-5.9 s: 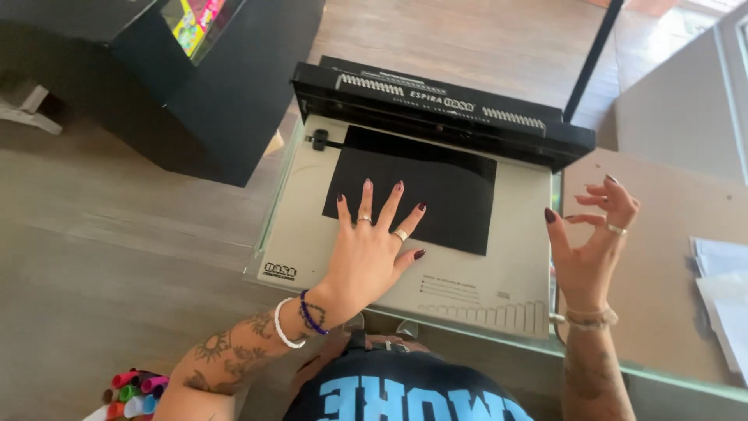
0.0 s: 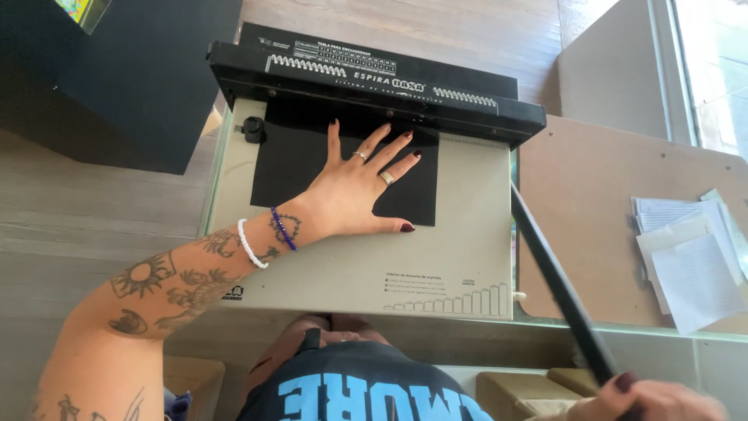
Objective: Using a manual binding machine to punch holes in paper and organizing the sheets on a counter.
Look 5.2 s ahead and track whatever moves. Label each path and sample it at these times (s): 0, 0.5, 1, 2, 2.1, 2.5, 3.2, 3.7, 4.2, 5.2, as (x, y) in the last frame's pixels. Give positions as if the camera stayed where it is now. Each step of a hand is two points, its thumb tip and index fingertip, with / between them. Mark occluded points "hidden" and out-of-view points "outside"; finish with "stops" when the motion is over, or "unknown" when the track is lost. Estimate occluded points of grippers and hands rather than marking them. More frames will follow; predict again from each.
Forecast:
black plastic cover sheet: (345, 161) (344, 167) (349, 169) (341, 174) (344, 182) (380, 237) (408, 282) (645, 269) (620, 255) (604, 257)
black binding machine lever: (563, 292) (591, 248) (620, 201) (541, 93) (532, 80) stops
left hand: (410, 228)/(416, 154) (407, 233)/(411, 161) (405, 235)/(413, 161) (396, 252)/(410, 171) (397, 261)/(412, 176) (421, 301)/(443, 232) (432, 334)/(460, 277) (446, 236)/(470, 201) (434, 238)/(456, 202) (407, 227)/(427, 200)

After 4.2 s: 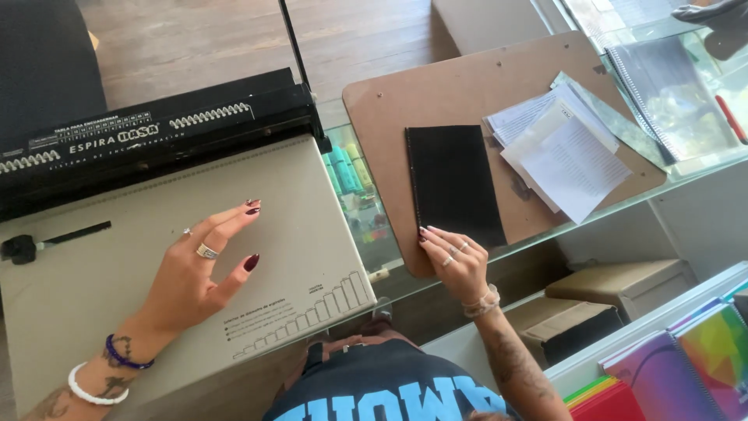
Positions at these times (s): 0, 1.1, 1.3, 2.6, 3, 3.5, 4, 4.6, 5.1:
white printed title page: (573, 170) (574, 161) (565, 165) (448, 178) (441, 173) (441, 173) (497, 152) (456, 211) (454, 207)
left hand: (256, 260)/(258, 217) (234, 259)/(238, 225) (234, 257)/(237, 226) (249, 272)/(255, 239) (249, 272)/(256, 241) (252, 272)/(260, 243) (256, 272)/(265, 245) stops
right hand: (424, 241)/(420, 246) (562, 200)/(570, 176) (576, 199)/(556, 185) (502, 198)/(463, 194) (494, 197)/(453, 193) (494, 198)/(453, 194) (530, 165)/(534, 160) (477, 179)/(491, 151) (480, 178)/(492, 155)

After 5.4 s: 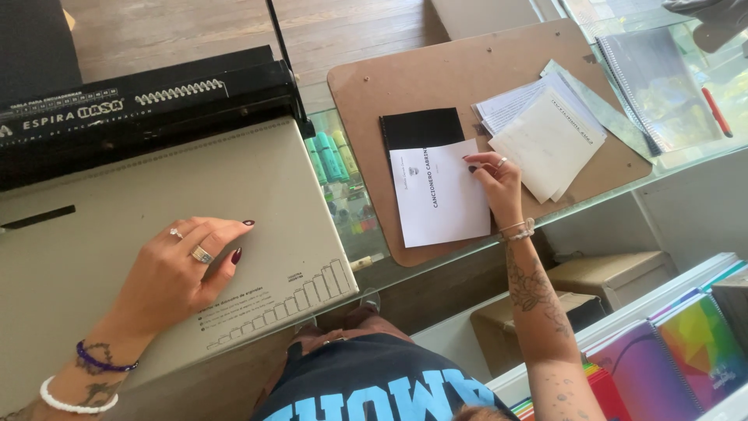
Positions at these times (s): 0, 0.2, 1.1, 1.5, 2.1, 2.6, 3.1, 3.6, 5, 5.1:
white printed title page: (439, 194) (437, 193) (441, 203) (450, 201) (442, 189) (462, 158) (294, 247) (258, 255) (437, 187) (440, 188)
left hand: (230, 253)/(243, 229) (228, 253)/(243, 230) (234, 265)/(246, 239) (237, 269)/(251, 243) (241, 268)/(253, 249) (244, 270)/(254, 247) (247, 288)/(213, 208) (206, 303)/(206, 249) (133, 344)/(142, 283) (130, 340)/(139, 278)
right hand: (475, 170)/(468, 157) (474, 173)/(464, 160) (478, 221)/(493, 190) (476, 224)/(492, 195) (486, 183)/(495, 154) (499, 179)/(531, 169) (328, 326)/(328, 326) (303, 305)/(303, 309) (472, 199)/(486, 183) (475, 201)/(487, 185)

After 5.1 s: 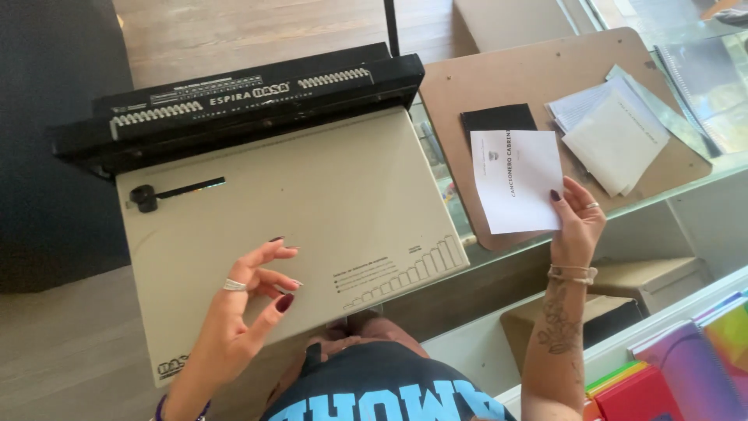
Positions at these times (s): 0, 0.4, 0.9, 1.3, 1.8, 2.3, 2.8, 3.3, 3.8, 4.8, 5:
black plastic cover sheet: (510, 161) (510, 161) (510, 161) (510, 161) (510, 161) (510, 161) (510, 161) (510, 161) (510, 161) (521, 166) (617, 126)
white printed title page: (517, 181) (527, 184) (526, 178) (530, 174) (543, 171) (557, 171) (588, 155) (620, 149) (321, 293) (345, 338) (359, 366)
left hand: (282, 298)/(283, 245) (281, 291)/(277, 244) (285, 306)/(283, 257) (290, 316)/(296, 269) (290, 315)/(307, 284) (293, 318)/(312, 287) (296, 320)/(314, 291) (297, 323)/(311, 290) (293, 310)/(293, 294) (287, 354)/(302, 350) (282, 353)/(288, 363)
right hand: (554, 194)/(566, 178) (565, 189)/(577, 172) (563, 185)/(581, 172) (565, 179)/(585, 168) (575, 182)/(595, 181) (583, 188)/(589, 176) (598, 191)/(608, 183) (596, 208)/(619, 192) (395, 312)/(407, 296) (582, 207)/(581, 204) (699, 217)/outside

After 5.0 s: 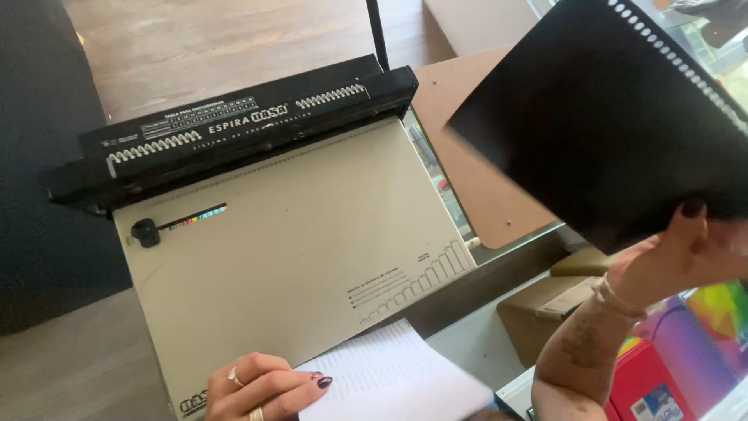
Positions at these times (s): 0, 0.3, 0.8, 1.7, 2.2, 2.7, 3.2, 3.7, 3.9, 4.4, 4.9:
black plastic cover sheet: (608, 123) (473, 163) (356, 220) (312, 225) (277, 225) (277, 225) (275, 218) stops
white printed title page: (392, 380) (374, 385) (353, 388) (326, 335) (294, 328) (291, 329) stops
left hand: (315, 377)/(322, 385) (297, 394)/(307, 387) (274, 399)/(288, 385) (298, 346)/(275, 351) (259, 339)/(241, 353) (259, 338)/(241, 353) (248, 330)/(239, 349) (245, 331)/(240, 348) (247, 332)/(237, 351) (246, 330)/(236, 349) (247, 324)/(236, 344)
right hand: (690, 203)/(742, 226) (553, 177)/(568, 211) (433, 190)/(443, 182) (379, 213)/(381, 157) (364, 247)/(341, 209) (363, 247)/(340, 210) (362, 245)/(338, 205) (361, 236)/(336, 199) (360, 235)/(335, 200) (359, 234)/(335, 198) (359, 234)/(334, 194)

